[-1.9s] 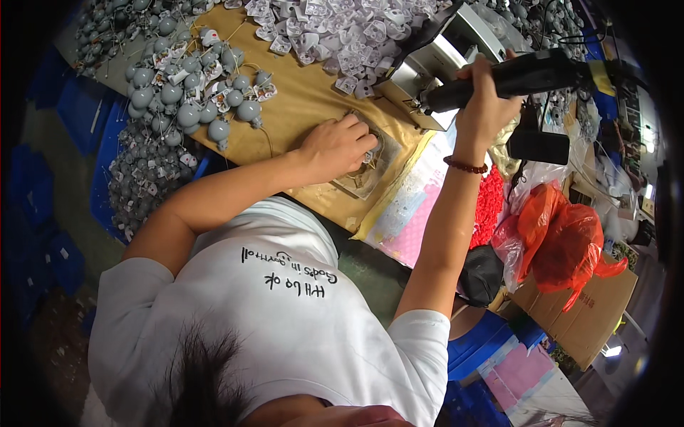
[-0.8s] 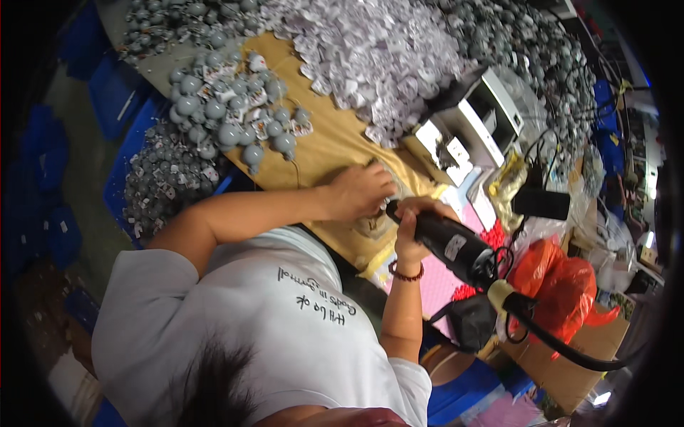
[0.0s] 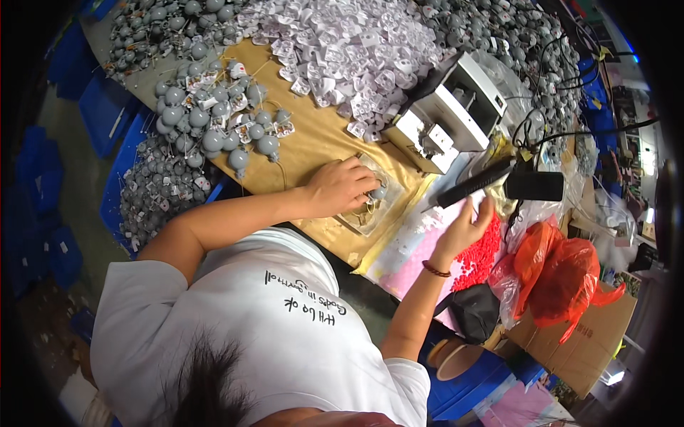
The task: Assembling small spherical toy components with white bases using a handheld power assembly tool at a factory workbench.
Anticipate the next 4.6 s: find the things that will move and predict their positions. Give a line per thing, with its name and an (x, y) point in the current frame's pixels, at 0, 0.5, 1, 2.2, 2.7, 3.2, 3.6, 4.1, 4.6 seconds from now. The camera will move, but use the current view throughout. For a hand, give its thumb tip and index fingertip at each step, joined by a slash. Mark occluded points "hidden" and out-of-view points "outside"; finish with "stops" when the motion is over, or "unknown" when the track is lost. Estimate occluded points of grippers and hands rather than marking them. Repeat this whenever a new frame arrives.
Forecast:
black electric screwdriver: (476, 183) (462, 178) (444, 173) hidden hidden hidden hidden hidden hidden
gray ball toy with white base: (376, 192) (376, 193) (196, 65) hidden hidden hidden hidden hidden hidden
bunch of assembled gray and white toys: (216, 115) (216, 115) (220, 118) (124, 170) (124, 170) (161, 165) (162, 163) stops
gray ball toy with white base: hidden hidden hidden (193, 85) (197, 99) (166, 149) hidden hidden hidden
left hand: (362, 200)/(374, 187) (366, 197)/(375, 184) (202, 84)/(196, 52) (149, 148)/(146, 136) (177, 102)/(174, 96) (174, 155)/(160, 141) (189, 151)/(186, 136) (187, 152)/(176, 142) (212, 176)/(214, 174)
right hand: (463, 200)/(475, 195) (414, 164)/(409, 163) (261, 175)/(291, 121) (206, 212)/(198, 198) (218, 207)/(213, 191) (238, 210)/(233, 193) (241, 210)/(238, 194) (245, 212)/(242, 196) (253, 207)/(251, 190)

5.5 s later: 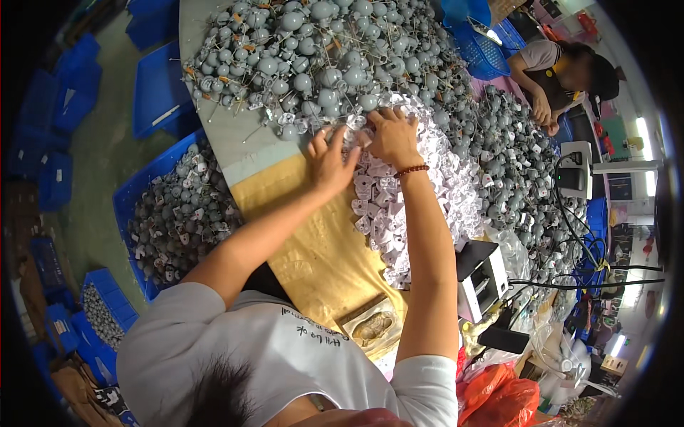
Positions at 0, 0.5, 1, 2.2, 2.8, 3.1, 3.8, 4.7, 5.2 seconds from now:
pile of white plastic bases: (411, 187) (418, 186) (413, 197) (398, 198) stops
bunch of gray balls with cords: hidden hidden hidden (337, 52) (345, 50) (339, 47) (477, 58) (436, 165) (414, 147)
bunch of gray balls with cords: hidden hidden hidden hidden hidden hidden hidden (229, 62) (242, 71)
left hand: (353, 153)/(342, 129) (415, 212)/(416, 190) (368, 195)/(375, 173) (318, 22)/(294, 12) (338, 24)/(319, 15) (350, 24)/(323, 13) (508, 38)/(501, 26) (398, 153)/(417, 137) (198, 45)/(188, 50)
right hand: (362, 136)/(373, 118) (431, 207)/(428, 187) (343, 281)/(335, 263) (379, 36)/(394, 47) (375, 31)/(374, 41) (373, 32)/(363, 38) (534, 32)/(514, 26) (492, 216)/(492, 198) (282, 103)/(288, 103)

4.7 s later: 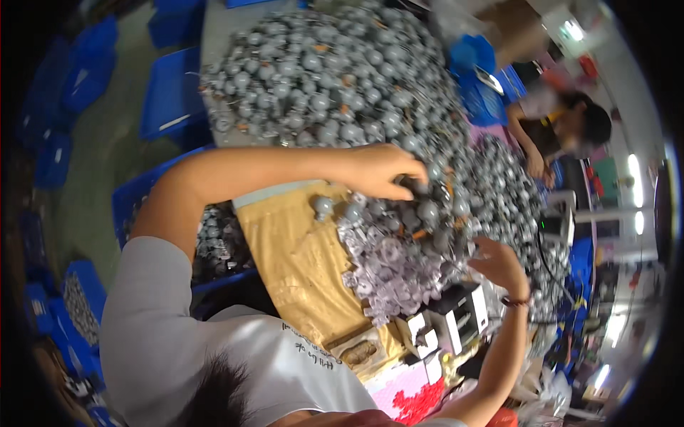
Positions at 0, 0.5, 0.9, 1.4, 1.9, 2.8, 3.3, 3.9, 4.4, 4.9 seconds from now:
bunch of gray balls with cords: (433, 211) (415, 194) (415, 194) (415, 194) hidden hidden hidden hidden hidden hidden
bunch of gray balls with cords: (262, 91) (264, 96) (268, 85) (278, 80) (341, 60) (434, 184) (417, 169) hidden hidden hidden
bunch of gray balls with cords: hidden hidden hidden hidden hidden (375, 77) (375, 77) (366, 97) (387, 107) (503, 127)
left hand: (403, 200)/(420, 186) (226, 61)/(214, 63) (256, 61)/(251, 63) (265, 56)/(279, 66) (328, 27)/(351, 40) (466, 177)/(455, 145) (370, 71)/(373, 55) (361, 86)/(350, 84) (401, 66)/(395, 76) (539, 83)/(526, 87)
right hand: (479, 260)/(481, 243) (302, 138)/(305, 137) (301, 96)/(319, 98) (296, 63)/(334, 71) (375, 38)/(358, 40) (454, 200)/(469, 183) (449, 127)/(456, 111) (374, 73)/(399, 72) (409, 73)/(408, 69) (557, 97)/(542, 85)

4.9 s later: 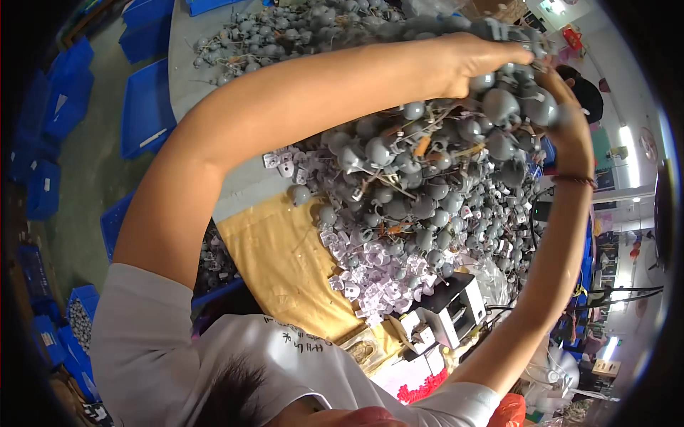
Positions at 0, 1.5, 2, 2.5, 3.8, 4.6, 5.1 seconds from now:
bunch of gray balls with cords: (486, 112) (410, 167) (410, 167) (410, 167) (410, 167) (410, 167) hidden
white plastic base: hidden hidden (256, 135) (319, 216) (358, 359) (361, 353) (364, 372)
gray two-ball toy with cord: hidden (325, 260) (325, 260) (325, 260) (325, 260) (332, 272) (345, 372)
left hand: (524, 63)/(509, 68) (287, 121)/(295, 103) (259, 146)/(257, 134) (315, 233)/(322, 215) (353, 358)/(364, 355) (330, 280)/(340, 269) (344, 387)/(356, 375)
right hand: (545, 77)/(527, 65) (429, 280)/(441, 260) (390, 380)/(399, 372) (400, 389)/(407, 384) (390, 378)/(394, 378) (366, 359)/(377, 355) (356, 382)/(367, 374)

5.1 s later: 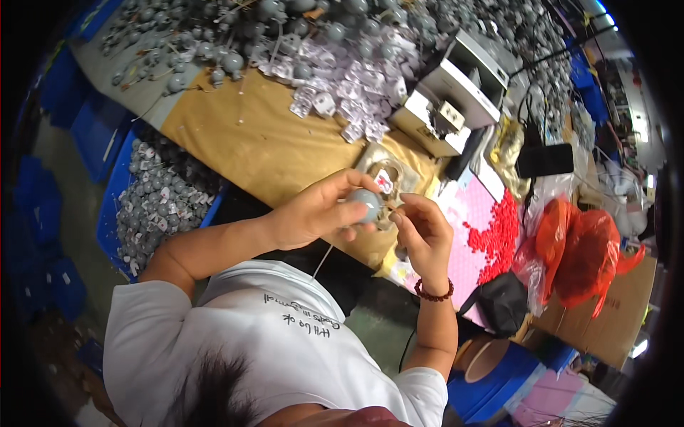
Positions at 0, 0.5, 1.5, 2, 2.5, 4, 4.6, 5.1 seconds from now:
black electric screwdriver: (465, 155) (465, 155) (465, 155) (465, 155) (465, 155) (512, 94) (487, 163) (479, 190)
gray two-ball toy with cord: (363, 206) (361, 186) (372, 175) (372, 174) (375, 176) (391, 179) stops
left hand: (365, 220)/(379, 199) (366, 201)/(367, 175) (360, 191)/(382, 182) (364, 191)/(379, 184) (364, 196)/(376, 188) (378, 190)/(388, 174) stops
right hand: (393, 223)/(400, 201) (389, 196)/(388, 182) (415, 220)/(423, 200) (407, 193)/(412, 173) (387, 188)/(402, 176) (485, 78)/(511, 69) (430, 149)/(476, 121) (412, 173)/(459, 146)

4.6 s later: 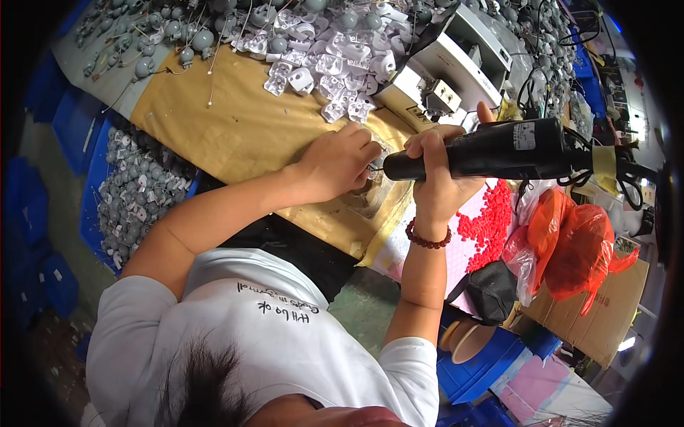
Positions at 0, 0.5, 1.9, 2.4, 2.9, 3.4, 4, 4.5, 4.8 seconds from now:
black electric screwdriver: (486, 153) (476, 184) hidden hidden hidden (450, 139) stops
gray two-ball toy with cord: (371, 168) (373, 162) (208, 216) hidden hidden hidden hidden hidden hidden
white plastic base: hidden hidden hidden hidden (295, 80) (297, 66) (302, 140) (364, 165) (367, 166)
small red plastic insert: hidden hidden hidden hidden hidden (482, 205) (450, 190) hidden hidden
left hand: (361, 170)/(371, 158) (360, 170)/(371, 156) (211, 205)/(219, 202) (106, 115)/(107, 121) (289, 105)/(299, 93) (282, 88)/(296, 80) (302, 155)/(308, 141) (358, 173)/(368, 155) (207, 97)/(204, 80)
right hand: (421, 134)/(475, 104) (399, 161)/(455, 132) (400, 153)/(392, 145) (469, 177)/(464, 172) (476, 208)/(478, 201) (483, 209)/(484, 205) (456, 195)/(459, 185) (373, 175)/(379, 172) (370, 181)/(370, 170)

